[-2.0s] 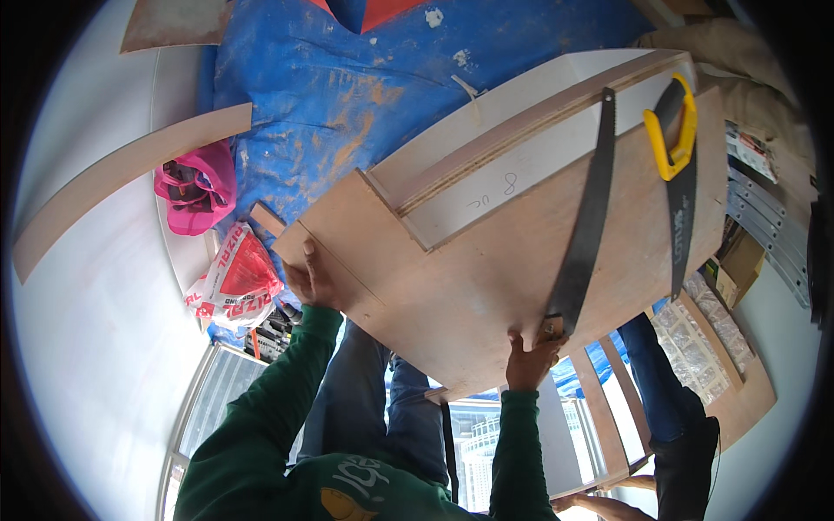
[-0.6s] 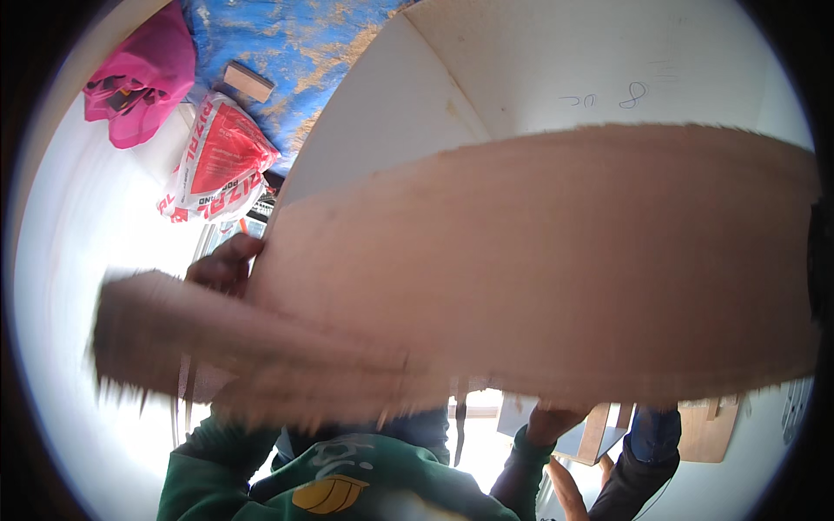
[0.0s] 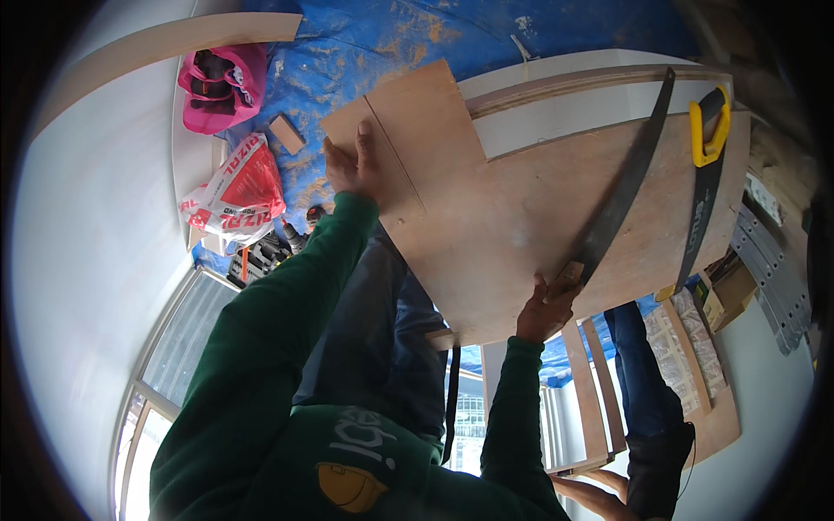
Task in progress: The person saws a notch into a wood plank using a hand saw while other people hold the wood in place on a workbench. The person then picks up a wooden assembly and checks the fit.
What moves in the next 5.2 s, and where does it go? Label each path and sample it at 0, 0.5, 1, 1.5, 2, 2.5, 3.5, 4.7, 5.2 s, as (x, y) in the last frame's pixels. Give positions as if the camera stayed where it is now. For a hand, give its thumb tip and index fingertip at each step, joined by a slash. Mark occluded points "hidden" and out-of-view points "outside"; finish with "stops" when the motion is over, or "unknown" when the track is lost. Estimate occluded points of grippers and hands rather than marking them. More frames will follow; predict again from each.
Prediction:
hand saw with wooden handle: (615, 202) (487, 361) (475, 377) (472, 403) (394, 357) (393, 403) (428, 384) stops
notched plywood board: (521, 221) (560, 220) (557, 219) (562, 218) (545, 187) (558, 209) (553, 222) (498, 272) (534, 303)
left hand: (361, 126)/(343, 131) (369, 111)/(349, 120) (374, 112)/(352, 118) (378, 110)/(351, 117) (370, 94)/(348, 102) (364, 208)/(344, 179) (354, 382)/(354, 375) (489, 363)/(494, 330) (506, 361)/(503, 327)
right hand: (541, 279)/(582, 287) (489, 467)/(510, 452) (475, 464)/(493, 450) (472, 495)/(497, 471) (403, 462)/(450, 419) (408, 447)/(428, 412) (503, 343)/(508, 336) (487, 262)/(512, 276) unknown

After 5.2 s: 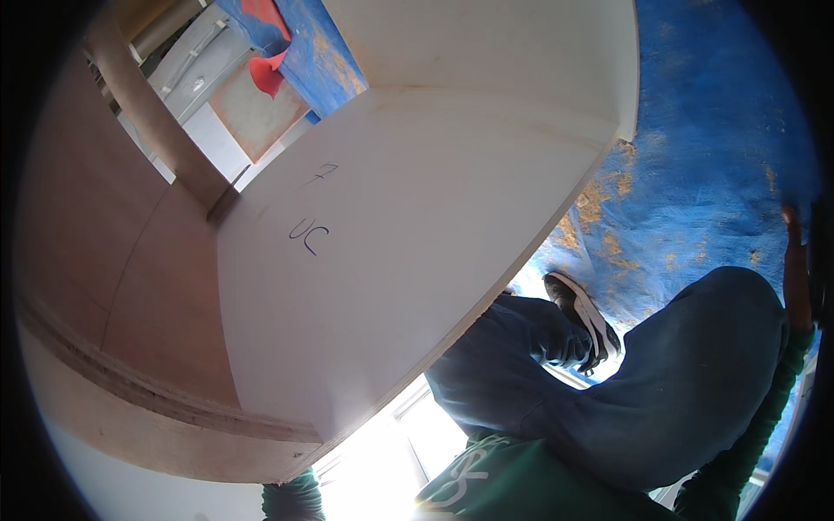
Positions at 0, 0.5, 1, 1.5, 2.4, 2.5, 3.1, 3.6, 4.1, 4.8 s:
hand saw with wooden handle: (155, 320) (155, 320) (155, 320) (155, 320) (155, 320) (155, 320) (155, 320) (167, 303) (167, 313) (152, 327)
notched plywood board: (124, 280) (112, 298) (265, 50) outside outside outside outside outside outside outside
left hand: (195, 472)/(167, 345) (200, 484)/(158, 334) (233, 483)/(144, 327) (227, 440)/(224, 415) (251, 409)/(249, 380) (316, 481)/(330, 476) (331, 428)/(351, 424) (321, 238)/(320, 227) (265, 191)/(258, 177) (271, 172)/(260, 165)

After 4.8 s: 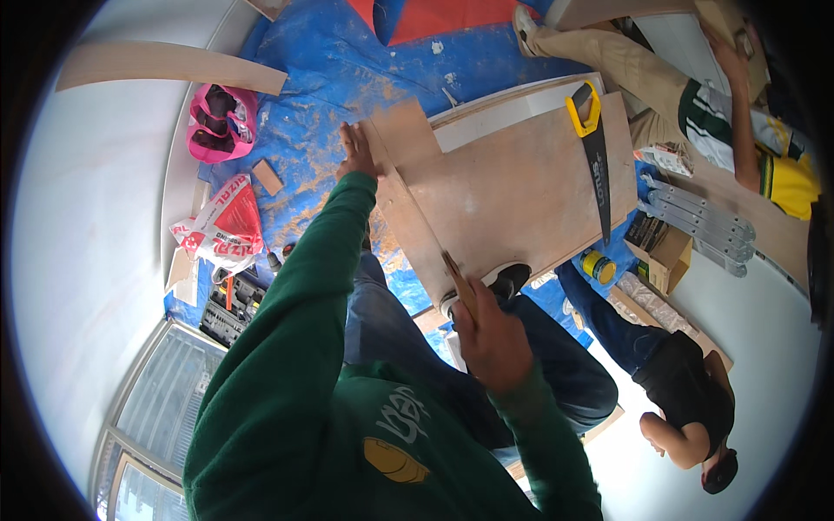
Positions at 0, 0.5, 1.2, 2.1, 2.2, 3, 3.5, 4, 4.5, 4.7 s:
hand saw with wooden handle: (443, 255) (437, 247) (416, 221) (441, 272) (455, 302) (435, 233) (423, 223) (428, 210) (422, 221) (448, 283)
notched plywood board: (502, 195) (496, 195) (504, 203) (497, 201) (499, 202) (505, 191) (510, 200) (515, 197) (519, 199) (499, 195)
right hand: (463, 318)/(479, 289) (458, 304)/(473, 275) (430, 263)/(448, 243) (455, 348)/(478, 312) (478, 388)/(502, 350) (449, 284)/(463, 253) (434, 266)/(450, 242) (444, 260)/(456, 237) (438, 266)/(448, 244) (471, 357)/(486, 315)

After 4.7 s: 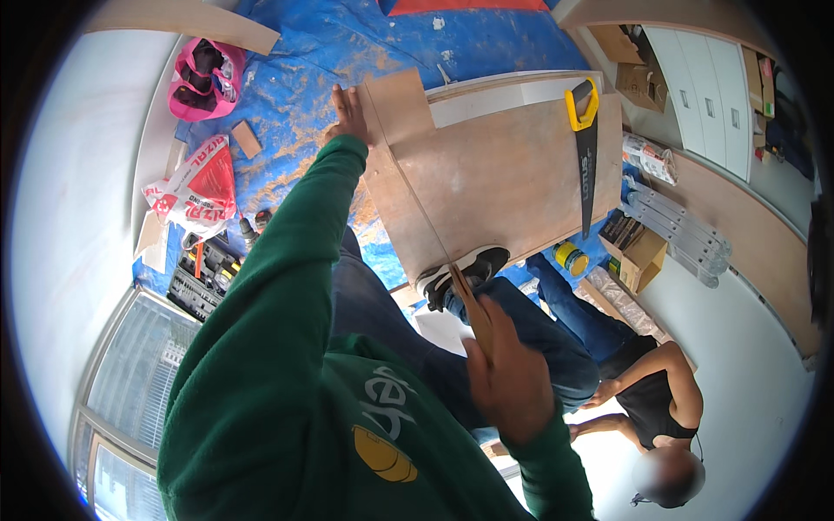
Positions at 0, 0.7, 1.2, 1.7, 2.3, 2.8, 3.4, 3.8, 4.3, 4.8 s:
hand saw with wooden handle: (452, 264) (445, 257) (450, 263) (446, 256) (425, 186) (432, 183) (423, 185) (455, 234) (446, 249) (425, 191)
notched plywood board: (493, 180) (498, 180) (495, 182) (492, 185) (505, 183) (509, 186) (502, 187) (493, 181) (490, 181) (502, 188)
left hand: (368, 145)/(350, 89) (372, 142)/(353, 87) (370, 143)/(355, 88) (373, 145)/(349, 89) (376, 137)/(366, 83) (387, 146)/(369, 88) (379, 138)/(366, 83) (376, 147)/(355, 90) (378, 146)/(357, 89) (380, 152)/(365, 93)
right hand: (469, 344)/(488, 302) (460, 333)/(477, 298) (466, 344)/(486, 306) (459, 332)/(478, 294) (435, 233)/(447, 216) (441, 228)/(452, 217) (433, 237)/(446, 222) (493, 335)/(515, 295) (476, 347)/(491, 308) (431, 234)/(445, 213)

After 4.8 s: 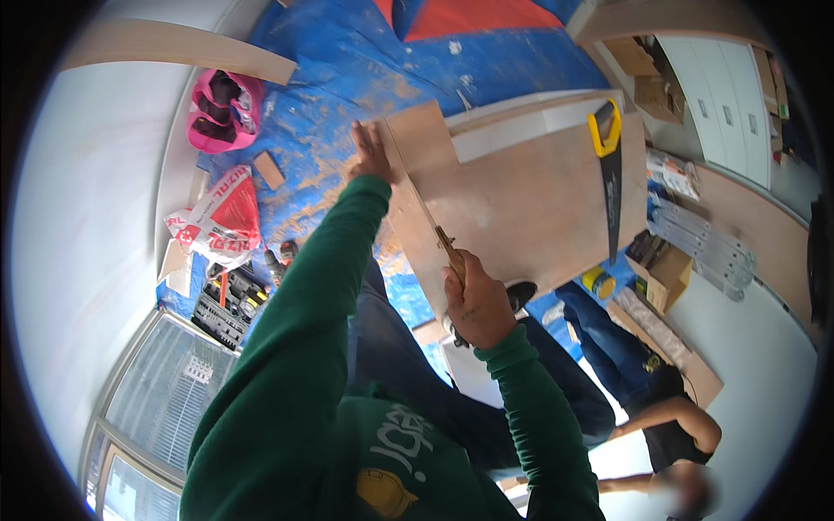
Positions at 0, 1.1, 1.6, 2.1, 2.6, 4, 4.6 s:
hand saw with wooden handle: (439, 233) (449, 268) (444, 256) (448, 264) (450, 271) (445, 229) (442, 252)
left hand: (393, 188)/(371, 129) (385, 184)/(361, 128) (388, 181)/(360, 126) (388, 174)/(360, 123) (385, 170)/(357, 117) (384, 156)/(374, 114) (384, 182)/(361, 134)
right hand: (448, 277)/(460, 254) (458, 324)/(471, 297) (452, 295)/(464, 275) (457, 315)/(470, 289) (459, 314)/(471, 290) (454, 266)/(464, 252) (449, 295)/(461, 274)

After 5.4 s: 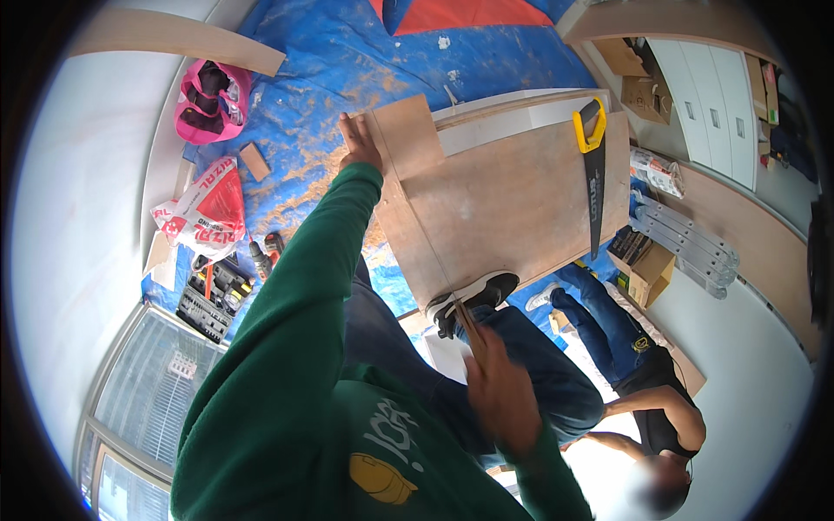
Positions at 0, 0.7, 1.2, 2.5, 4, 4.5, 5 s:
hand saw with wooden handle: (455, 300) (436, 230) (434, 213) (462, 308) (451, 240) stops
notched plywood board: (502, 208) (517, 214) (519, 214) (504, 209) hidden (494, 177) (489, 180)
left hand: (381, 170)/(355, 117) (391, 167)/(378, 116) (376, 147)/(375, 109) (375, 173)/(365, 117) unknown
right hand: (468, 357)/(481, 330) (442, 275)/(454, 257) (439, 248)/(452, 241) (488, 387)/(502, 358) (546, 414)/(567, 332) (551, 383)/(578, 344) (544, 411)/(563, 379)

